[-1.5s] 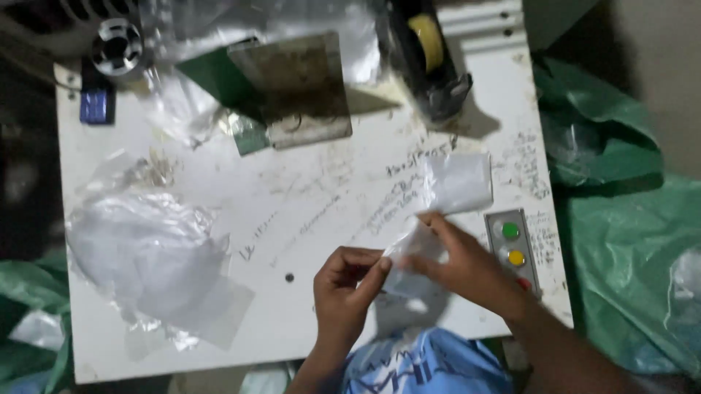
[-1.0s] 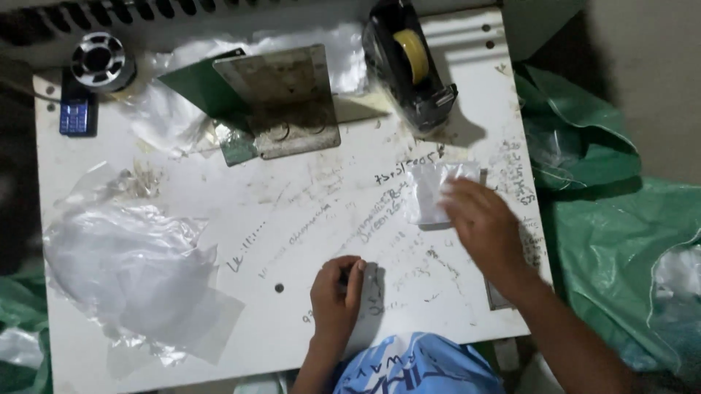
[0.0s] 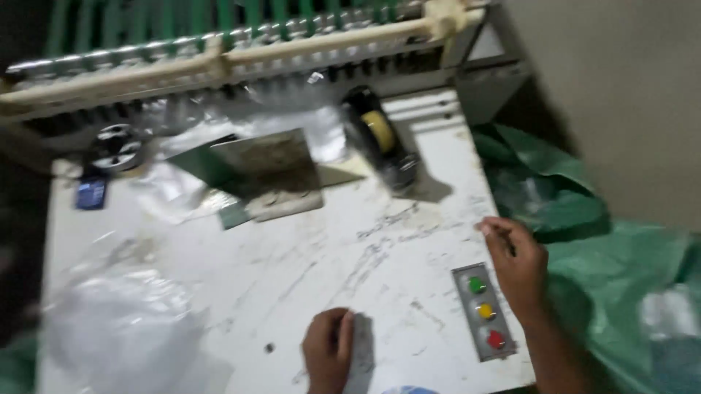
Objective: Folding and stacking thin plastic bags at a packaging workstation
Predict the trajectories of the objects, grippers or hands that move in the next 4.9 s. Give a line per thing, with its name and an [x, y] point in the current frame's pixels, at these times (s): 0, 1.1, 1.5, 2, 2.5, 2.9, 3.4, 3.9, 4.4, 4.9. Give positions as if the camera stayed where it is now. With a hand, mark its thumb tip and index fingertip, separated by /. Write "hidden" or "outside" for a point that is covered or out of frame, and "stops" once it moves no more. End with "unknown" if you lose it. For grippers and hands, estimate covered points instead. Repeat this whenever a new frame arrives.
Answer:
stack of thin translucent bags: [315, 129] [315, 129] [315, 129] [315, 129] [321, 134] [312, 100] [361, 243] outside [353, 387] [375, 368]
stack of thin translucent bags: [175, 148] [175, 148] [175, 148] [175, 148] [180, 180] [105, 171] [313, 306] [295, 298] stops
left hand: [349, 322]/[349, 318] [351, 331]/[333, 307] [347, 331]/[331, 309] [302, 309]/[292, 291] [159, 168]/[155, 183] [118, 166]/[108, 175] [287, 295]/[268, 267] outside outside outside
right hand: [486, 234]/[482, 228] [345, 316]/[337, 324] [345, 315]/[340, 326] [341, 290]/[340, 270] [332, 131]/[334, 131] [330, 105]/[352, 90] [386, 220]/[385, 192] outside [386, 385]/[386, 365] [378, 363]/[379, 344]

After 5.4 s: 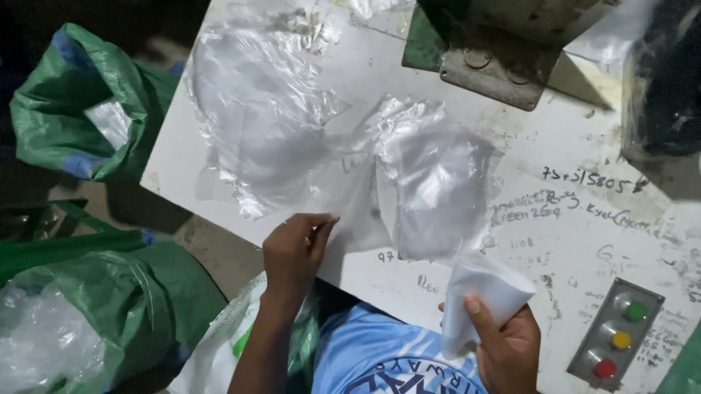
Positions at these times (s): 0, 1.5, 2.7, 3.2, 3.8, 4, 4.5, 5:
stack of thin translucent bags: [482, 301] [507, 314] [525, 300] [509, 321] [558, 261] [549, 266] [546, 259] [562, 315]
single clear plastic bag: [353, 202] [469, 242] [523, 289] [506, 317] [552, 260] [545, 265] [544, 258] [561, 315]
small strip of clear tape: hidden hidden hidden hidden outside outside [698, 234] [585, 285]
left hand: [329, 219]/[328, 217] [489, 281]/[475, 275] [512, 278]/[518, 271] [499, 296]/[492, 284] [543, 293]/[550, 296] [553, 290]/[551, 293] [559, 293]/[558, 295] [572, 285]/[561, 275]
right hand: [471, 298]/[482, 278] [499, 295]/[495, 265] [481, 342]/[494, 309] [519, 315]/[521, 310] outside outside outside/[682, 244] [578, 290]/[570, 274]

